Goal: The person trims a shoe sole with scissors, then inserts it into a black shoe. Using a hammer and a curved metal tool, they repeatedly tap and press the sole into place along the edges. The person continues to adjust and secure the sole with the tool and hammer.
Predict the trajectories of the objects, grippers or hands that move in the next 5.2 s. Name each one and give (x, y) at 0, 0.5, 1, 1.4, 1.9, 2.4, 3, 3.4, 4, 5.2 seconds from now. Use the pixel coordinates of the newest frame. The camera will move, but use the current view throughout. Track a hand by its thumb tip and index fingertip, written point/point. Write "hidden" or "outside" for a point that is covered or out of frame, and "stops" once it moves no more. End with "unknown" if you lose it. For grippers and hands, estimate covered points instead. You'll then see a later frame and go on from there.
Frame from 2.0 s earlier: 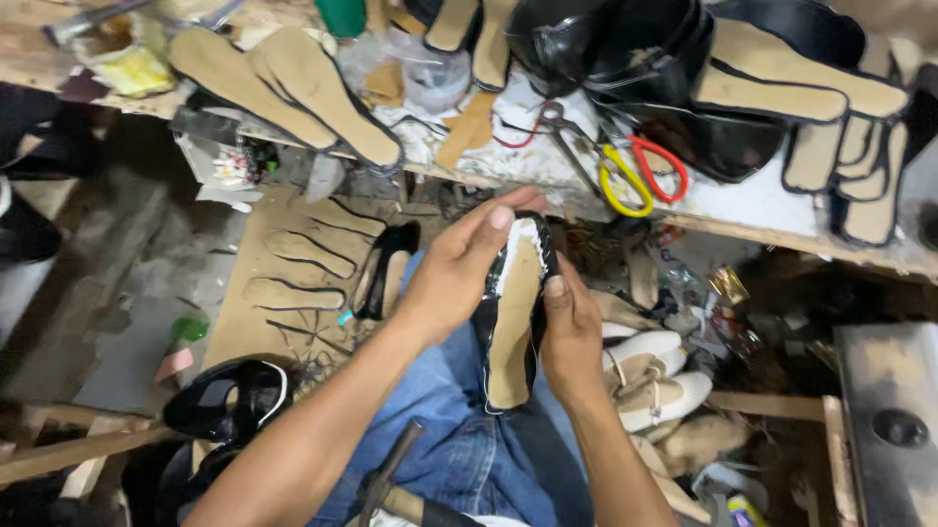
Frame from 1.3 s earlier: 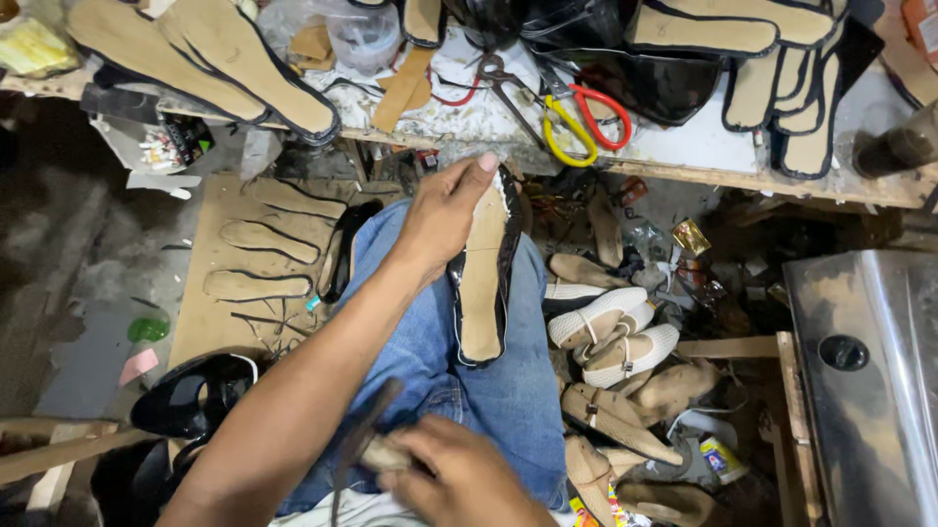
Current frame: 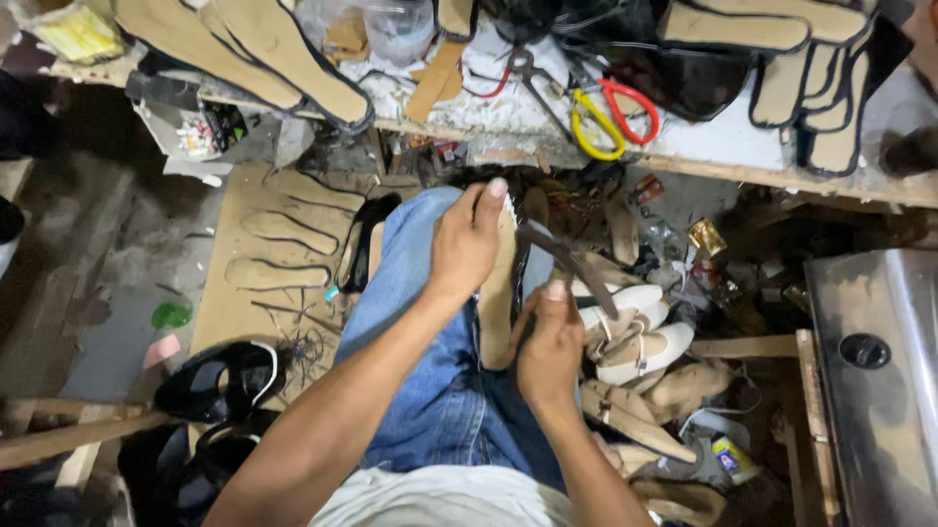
glossy black shoe on a last with tan insole: (500, 284) (494, 284) (494, 292) (487, 283) (465, 272) (428, 236) (344, 247) (428, 301) (439, 303) (488, 318)
cobbler's hammer with black-wrapped handle: (557, 300) (575, 284) (530, 291) (547, 313) (543, 346) (551, 348) (387, 449) stops
left hand: (494, 183)/(493, 193) (486, 188)/(488, 206) (481, 192)/(487, 203) (491, 198)/(483, 201) (443, 195)/(465, 188) (428, 201)/(446, 174) (210, 133)/(281, 116) (275, 163)/(373, 149) (378, 228)/(436, 223) (470, 361)/(467, 245)
right hand: (579, 289)/(538, 314) (575, 273)/(549, 287) (547, 281)/(528, 308) (569, 305)/(530, 314) (559, 334)/(519, 346) (592, 360)/(530, 330) (484, 359)/(467, 366) (488, 364)/(486, 329) (516, 317)/(550, 257) (494, 370)/(484, 261)

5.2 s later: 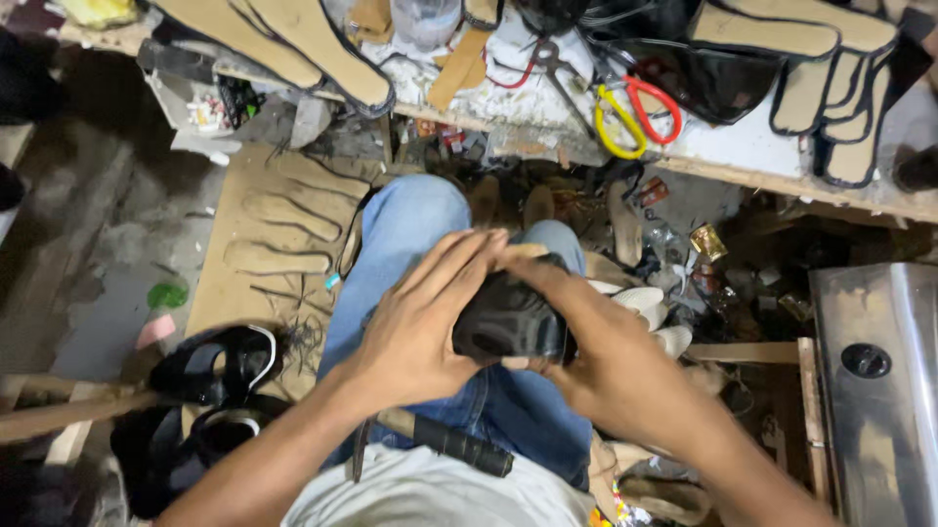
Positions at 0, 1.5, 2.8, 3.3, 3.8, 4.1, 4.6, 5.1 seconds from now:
glossy black shoe on a last with tan insole: (513, 310) (382, 316) (390, 316) (464, 313) (493, 301) (475, 287) (502, 284) (900, 380)
left hand: (490, 353)/(495, 235) (371, 239)/(368, 178) (419, 285)/(374, 179) (439, 319)/(404, 148) (442, 257)/(457, 229) (445, 262)/(463, 243) (438, 213)/(456, 199) (377, 181)/(402, 172)
right hand: (518, 363)/(514, 252) (465, 292)/(452, 268) (445, 281)/(454, 239) (510, 391)/(497, 261) (476, 352)/(530, 274) (461, 305)/(489, 264) (493, 364)/(566, 287) (916, 439)/(846, 383)

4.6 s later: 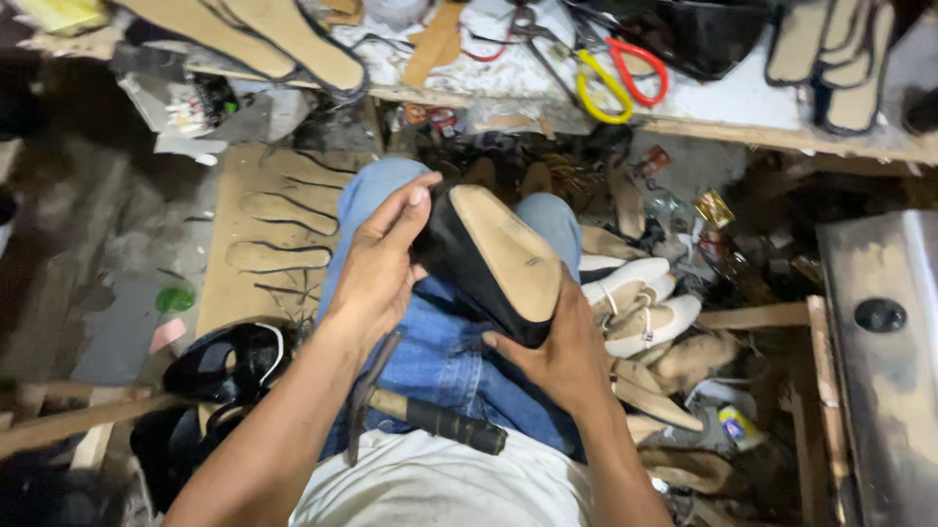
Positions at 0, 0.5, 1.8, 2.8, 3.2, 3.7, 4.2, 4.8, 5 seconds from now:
glossy black shoe on a last with tan insole: (491, 263) (910, 333) hidden (391, 222) (394, 201) (414, 206) (430, 204) stops
left hand: (418, 195)/(437, 179) (359, 169)/(384, 157) (392, 182)/(410, 167) (362, 268)/(296, 186) (387, 242)/(376, 203) (404, 248)/(393, 206) (416, 245)/(410, 206) (418, 243)/(413, 190) (424, 241)/(408, 141)
right hand: (488, 345)/(557, 261) (928, 392)/(854, 340) unknown

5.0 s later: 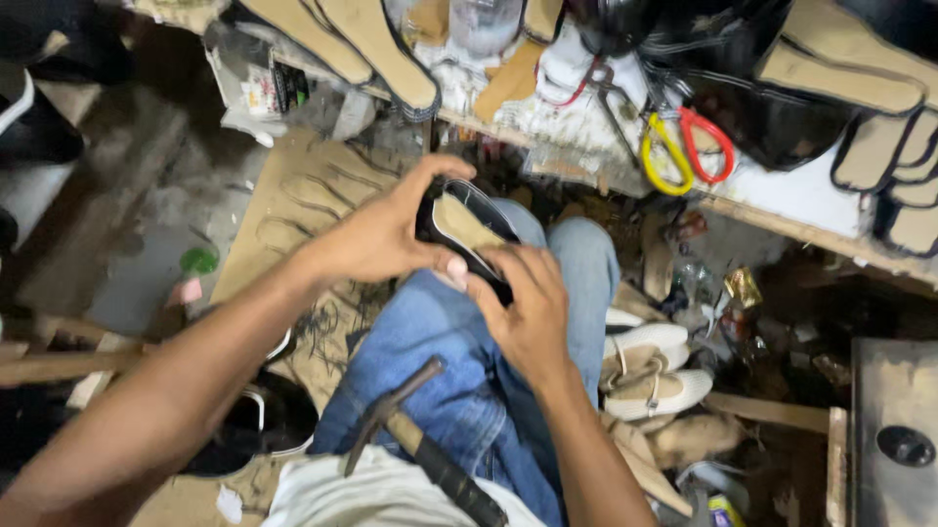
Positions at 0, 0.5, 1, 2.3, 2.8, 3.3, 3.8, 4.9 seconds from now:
glossy black shoe on a last with tan insole: (469, 234) (473, 239) (473, 250) (478, 255) (490, 253) (435, 278) (436, 272) (410, 232)
left hand: (461, 271)/(467, 172) (475, 259)/(469, 173) (457, 261)/(454, 191) (463, 229)/(437, 151) (480, 283)/(450, 207) (417, 281)/(420, 238) (425, 265)/(407, 204) (378, 216)/(307, 182)
right hand: (469, 278)/(485, 254) (477, 265)/(493, 261) (484, 271)/(499, 224) (495, 324)/(549, 265) (466, 332)/(521, 281) (454, 328)/(457, 290) (441, 331)/(432, 288) (603, 118)/(627, 96)

